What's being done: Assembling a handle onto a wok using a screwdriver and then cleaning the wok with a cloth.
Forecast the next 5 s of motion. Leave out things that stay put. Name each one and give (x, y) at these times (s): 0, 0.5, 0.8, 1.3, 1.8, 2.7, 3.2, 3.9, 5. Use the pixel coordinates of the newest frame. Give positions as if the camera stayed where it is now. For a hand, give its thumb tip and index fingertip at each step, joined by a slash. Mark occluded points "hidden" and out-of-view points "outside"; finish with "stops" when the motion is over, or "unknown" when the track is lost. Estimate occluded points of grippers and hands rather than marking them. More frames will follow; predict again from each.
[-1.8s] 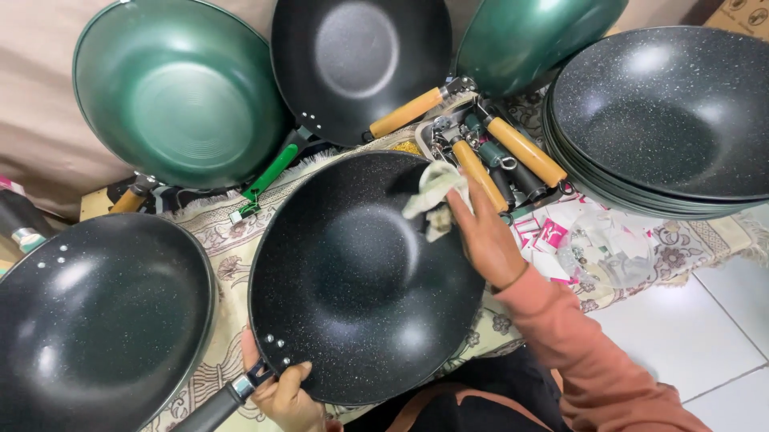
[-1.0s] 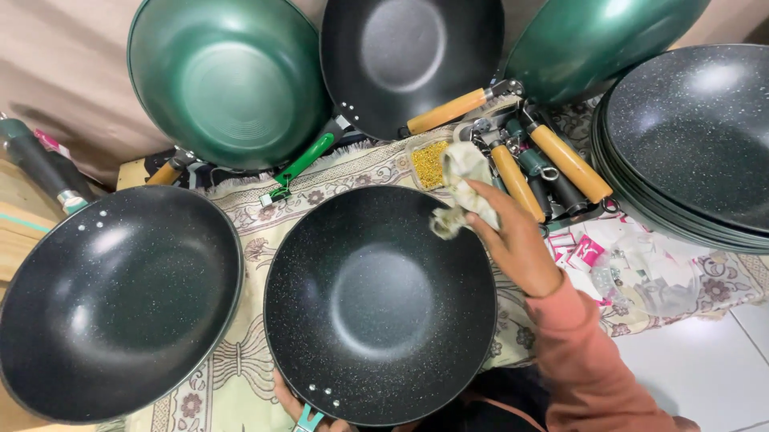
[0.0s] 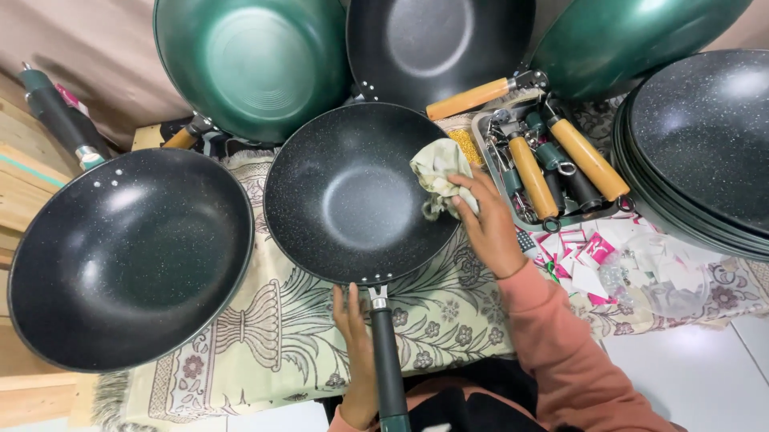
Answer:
black speckled wok with black handle: (364, 197) (365, 200) (365, 198) (363, 200) (365, 199) (370, 202) (366, 204) (378, 236) (401, 246)
pale green patterned cloth: (441, 174) (353, 408) (346, 372) (364, 318) (410, 248) (413, 246) (426, 228) (377, 311) (378, 208)
left hand: (389, 322)/(356, 284) (333, 299)/(376, 283) (319, 303)/(378, 287) (379, 323)/(377, 285) (370, 307)/(400, 325) (370, 312)/(398, 297) (356, 316)/(382, 329) (318, 329)/(273, 303) (358, 335)/(306, 284)
right hand: (454, 201)/(449, 178) (381, 413)/(378, 404) (365, 367)/(365, 363) (386, 311)/(385, 314) (426, 237)/(434, 236) (426, 234)/(435, 241) (444, 222)/(451, 223) (403, 328)/(398, 323) (379, 214)/(373, 174)

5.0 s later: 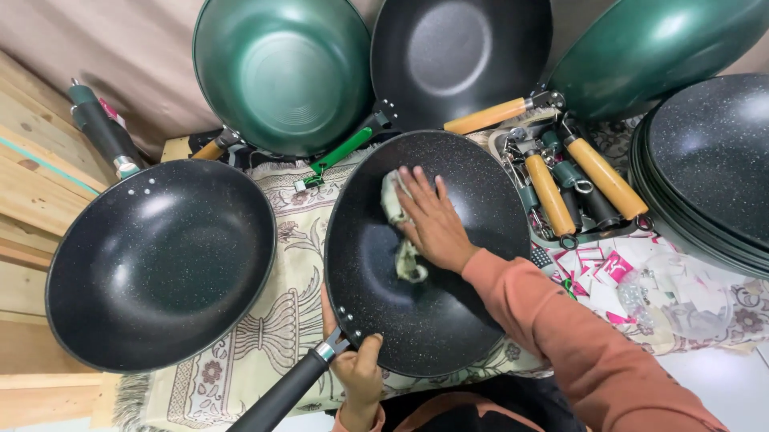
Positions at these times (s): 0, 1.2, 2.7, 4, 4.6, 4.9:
black speckled wok with black handle: (423, 256) (419, 261) (355, 345) (128, 277) (141, 264) (143, 262)
pale green patterned cloth: (399, 218) (511, 223) hidden (469, 245) stops
left hand: (378, 343)/(329, 290) (373, 358)/(316, 313) (213, 345)/(231, 267) (42, 378)/outside (76, 346)/(13, 311) (82, 343)/(13, 309)
right hand: (400, 224)/(395, 185) (509, 225)/(530, 210) (477, 297)/(464, 282) (257, 268)/(265, 219) (241, 255)/(254, 210) (246, 253)/(262, 207)

